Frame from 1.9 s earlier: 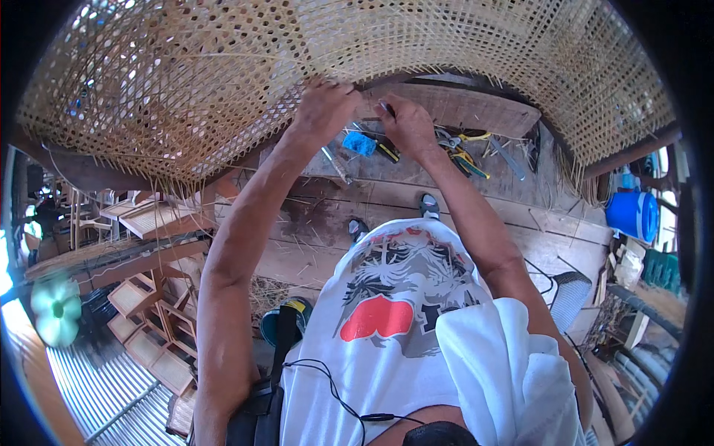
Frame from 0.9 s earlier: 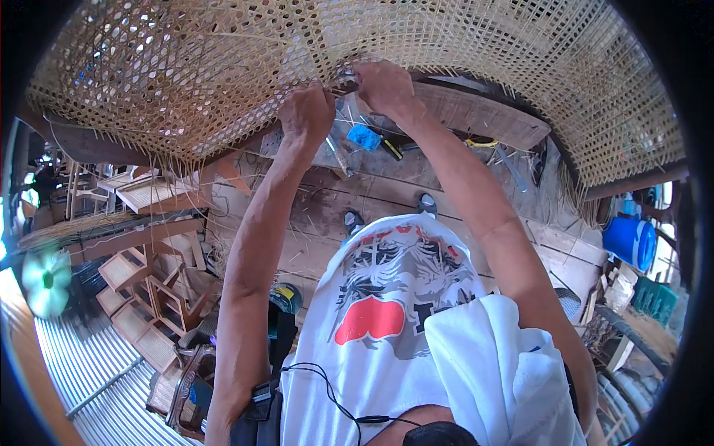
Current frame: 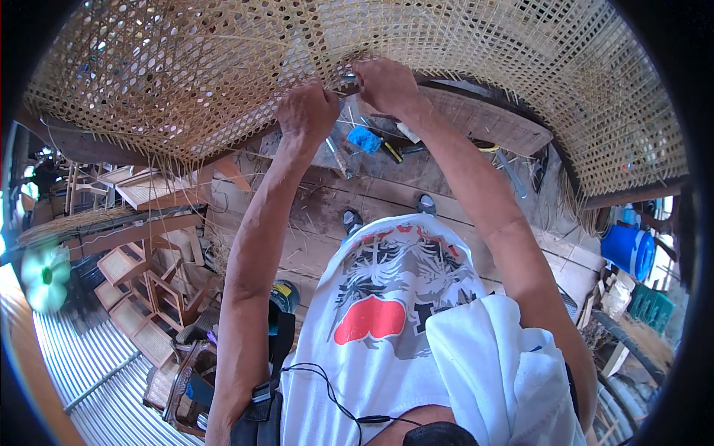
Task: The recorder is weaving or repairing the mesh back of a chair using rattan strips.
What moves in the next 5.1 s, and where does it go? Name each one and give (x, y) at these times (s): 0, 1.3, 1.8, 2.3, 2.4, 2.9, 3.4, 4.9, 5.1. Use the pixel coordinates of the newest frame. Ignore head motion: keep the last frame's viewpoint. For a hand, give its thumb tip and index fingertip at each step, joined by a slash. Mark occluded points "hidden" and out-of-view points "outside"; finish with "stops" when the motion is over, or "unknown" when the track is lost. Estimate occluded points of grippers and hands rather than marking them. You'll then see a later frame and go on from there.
small metal weaving tool: (349, 76) (349, 78) (349, 77) (362, 80) (365, 81) (452, 155) (449, 206) (353, 78) (354, 78)
thin rattan strip: (240, 38) (243, 42) (250, 42) (263, 44) (264, 44) (267, 40) (257, 38) stops
left hand: (328, 91)/(316, 94) (325, 86)/(320, 87) (324, 85)/(322, 86) (336, 85)/(337, 82) (332, 85)/(341, 77) (361, 90)/(374, 75) (374, 93)/(374, 88) (337, 93)/(327, 94) (332, 91)/(329, 90)
right hand: (367, 86)/(362, 75) (369, 84)/(357, 72) (347, 82)/(351, 78) (359, 84)/(364, 86) (362, 86)/(370, 91) (444, 155)/(450, 163) (448, 205)/(452, 211) (363, 82)/(361, 80) (363, 84)/(361, 81)

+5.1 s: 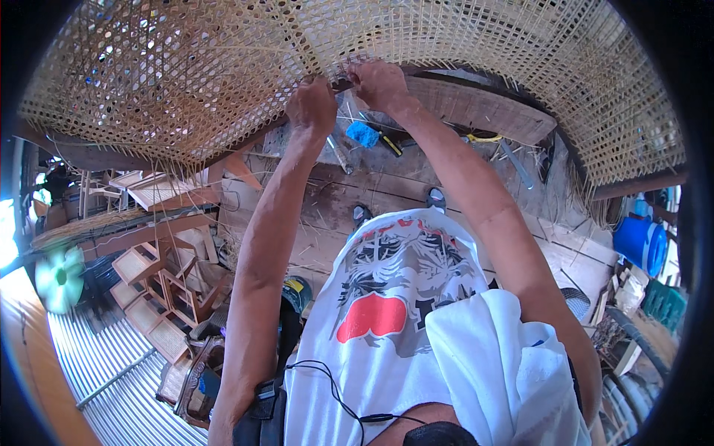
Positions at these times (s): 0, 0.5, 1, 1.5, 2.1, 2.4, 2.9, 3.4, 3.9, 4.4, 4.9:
small metal weaving tool: (347, 74) (346, 73) (348, 78) (345, 74) (345, 73) (355, 77) (392, 96) (363, 79) (365, 76) (372, 80) (407, 101)
thin rattan strip: (245, 46) (244, 47) (248, 48) (245, 48) (246, 49) (252, 47) (261, 49) (296, 117) (283, 158) (261, 168) (269, 148)
left hand: (325, 88)/(322, 88) (328, 84)/(326, 83) (324, 87)/(321, 89) (325, 85)/(322, 87) (324, 89)/(323, 85) (329, 85)/(336, 76) (349, 110)/(346, 101) (335, 162)/(333, 156) (350, 177)/(346, 173) (317, 173)/(315, 170) (344, 98)/(352, 91)
right hand: (356, 79)/(354, 77) (358, 82)/(354, 78) (361, 80)/(361, 78) (356, 75)/(352, 70) (346, 76)/(351, 76) (359, 84)/(366, 87) (378, 92)/(395, 89) (355, 87)/(367, 81) (352, 78)/(366, 82) (360, 80)/(369, 80) (391, 100)/(400, 113)

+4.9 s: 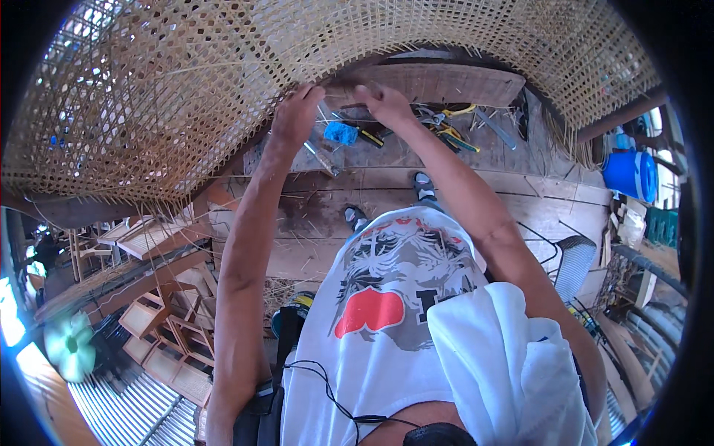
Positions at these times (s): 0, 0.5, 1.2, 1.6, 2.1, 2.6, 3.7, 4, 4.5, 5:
small metal weaving tool: (376, 91) (369, 126) (338, 80) (334, 74) (331, 80) (329, 78) (321, 80) (330, 78) (371, 88) (345, 75)
thin rattan strip: (251, 167) (248, 180) (255, 194) (253, 193) (253, 194) (251, 192) (234, 85) (233, 71) (289, 127) (259, 193)
left hand: (315, 101)/(321, 93) (312, 101)/(318, 95) (303, 95)/(303, 91) (302, 97)/(302, 86) (300, 99)/(302, 90) (305, 93)/(302, 93) (304, 90)/(302, 83) (310, 84)/(319, 71) (332, 146)/(329, 137) (334, 227)/(330, 223)
right hand: (361, 94)/(372, 104) (389, 138)/(388, 140) (360, 86)/(354, 79) (352, 71)/(343, 66) (344, 81)/(337, 74) (343, 74)/(336, 69) (316, 80)/(326, 78) (325, 82)/(335, 84) (358, 92)/(368, 88) (329, 77)/(344, 79)

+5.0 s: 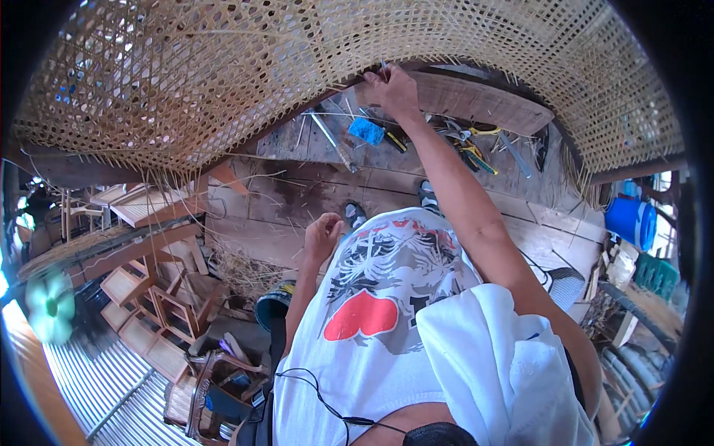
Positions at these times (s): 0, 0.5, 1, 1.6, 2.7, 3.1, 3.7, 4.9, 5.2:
small metal weaving tool: (383, 74) (384, 78) (385, 76) (373, 63) (417, 86) (404, 66) (465, 143) (448, 211) (447, 137)
thin rattan strip: (268, 176) (282, 202) (261, 176) (261, 176) (261, 176) hidden hidden hidden hidden
thin rattan strip: hidden hidden hidden hidden (385, 63) (384, 62) (405, 104) outside (284, 117)
left hand: (341, 224)/(337, 218) (358, 204)/(354, 199) (327, 222)/(324, 220) (348, 233)/(343, 229) (383, 224)/(376, 219) (373, 197)/(371, 186) (343, 91)/(353, 83) (288, 37)/(288, 32) (345, 188)/(356, 174)
right hand: (366, 72)/(380, 77) (363, 74)/(376, 80) (369, 75)/(378, 76) (362, 66)/(367, 54) (391, 68)/(392, 73) (391, 67)/(398, 75) (465, 153)/(465, 164) (437, 187)/(434, 190) (442, 134)/(443, 137)

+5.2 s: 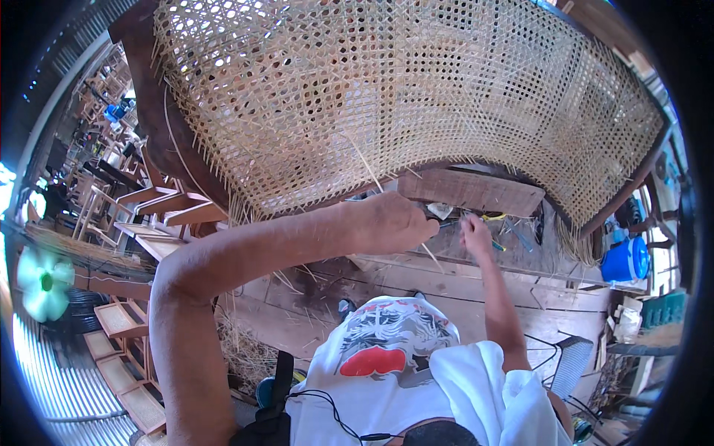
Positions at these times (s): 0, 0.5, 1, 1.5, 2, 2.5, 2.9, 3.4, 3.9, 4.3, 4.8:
small metal weaving tool: (465, 223) (392, 139) (394, 115) (339, 95) (331, 92) (330, 89) (331, 90) (383, 120) (430, 179) (486, 208) (399, 126)
thin rattan strip: (374, 178) (262, 141) (361, 205) (289, 98) (272, 95) (303, 95) (267, 90) (354, 93) (371, 130) (455, 182) (299, 110)
left hand: (410, 235)/(418, 226) (287, 169)/(286, 167) (360, 220)/(354, 221) (293, 108)/(296, 102) (298, 107)/(291, 104) (300, 101)/(295, 99) (308, 109)/(305, 107) (309, 83)/(309, 79) (322, 77)/(345, 74) (419, 167)/(420, 163) (308, 129)/(308, 125)
right hand: (462, 221)/(462, 224) (393, 146)/(393, 144) (394, 119)/(392, 121) (347, 99)/(351, 97) (340, 93)/(347, 91) (335, 90)/(342, 87) (333, 91)/(340, 87) (373, 122)/(381, 126) (423, 174)/(431, 180) (478, 201)/(483, 212) (410, 132)/(411, 130)

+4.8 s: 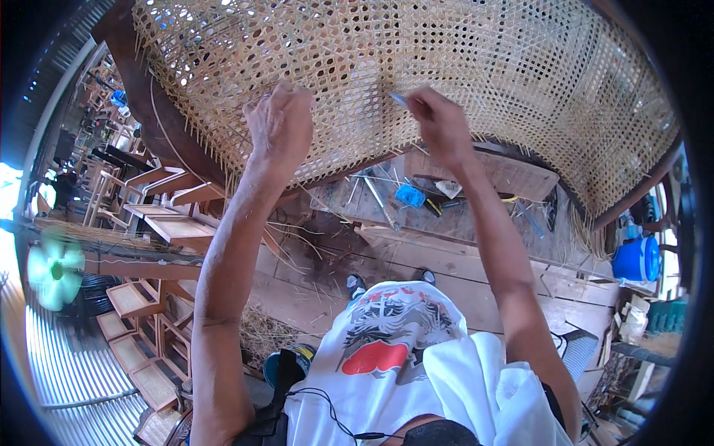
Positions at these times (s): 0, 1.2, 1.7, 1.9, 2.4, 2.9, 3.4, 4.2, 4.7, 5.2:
small metal weaving tool: (400, 100) (339, 72) (340, 70) (342, 72) (354, 75) (338, 75) (332, 73) (333, 71) (380, 91) (403, 122)
thin rattan strip: (292, 87) (252, 117) (299, 41) (334, 73) (383, 126) (309, 116) (299, 81) (271, 67) (363, 73) (370, 102)
left hand: (302, 105)/(302, 101) (340, 153)/(334, 144) (308, 31)/(320, 23) (316, 85)/(329, 81) (332, 107)/(345, 104) (306, 135)/(304, 140) (306, 91)/(301, 94) (320, 74)/(311, 75) (325, 71)/(325, 71) (320, 60)/(341, 57)
right hand: (412, 107)/(414, 105) (339, 72)/(347, 69) (344, 72)/(344, 68) (345, 73)/(343, 66) (352, 77)/(351, 74) (351, 76)/(349, 74) (344, 73)/(343, 69) (342, 73)/(342, 67) (377, 98)/(381, 99) (396, 122)/(403, 126)

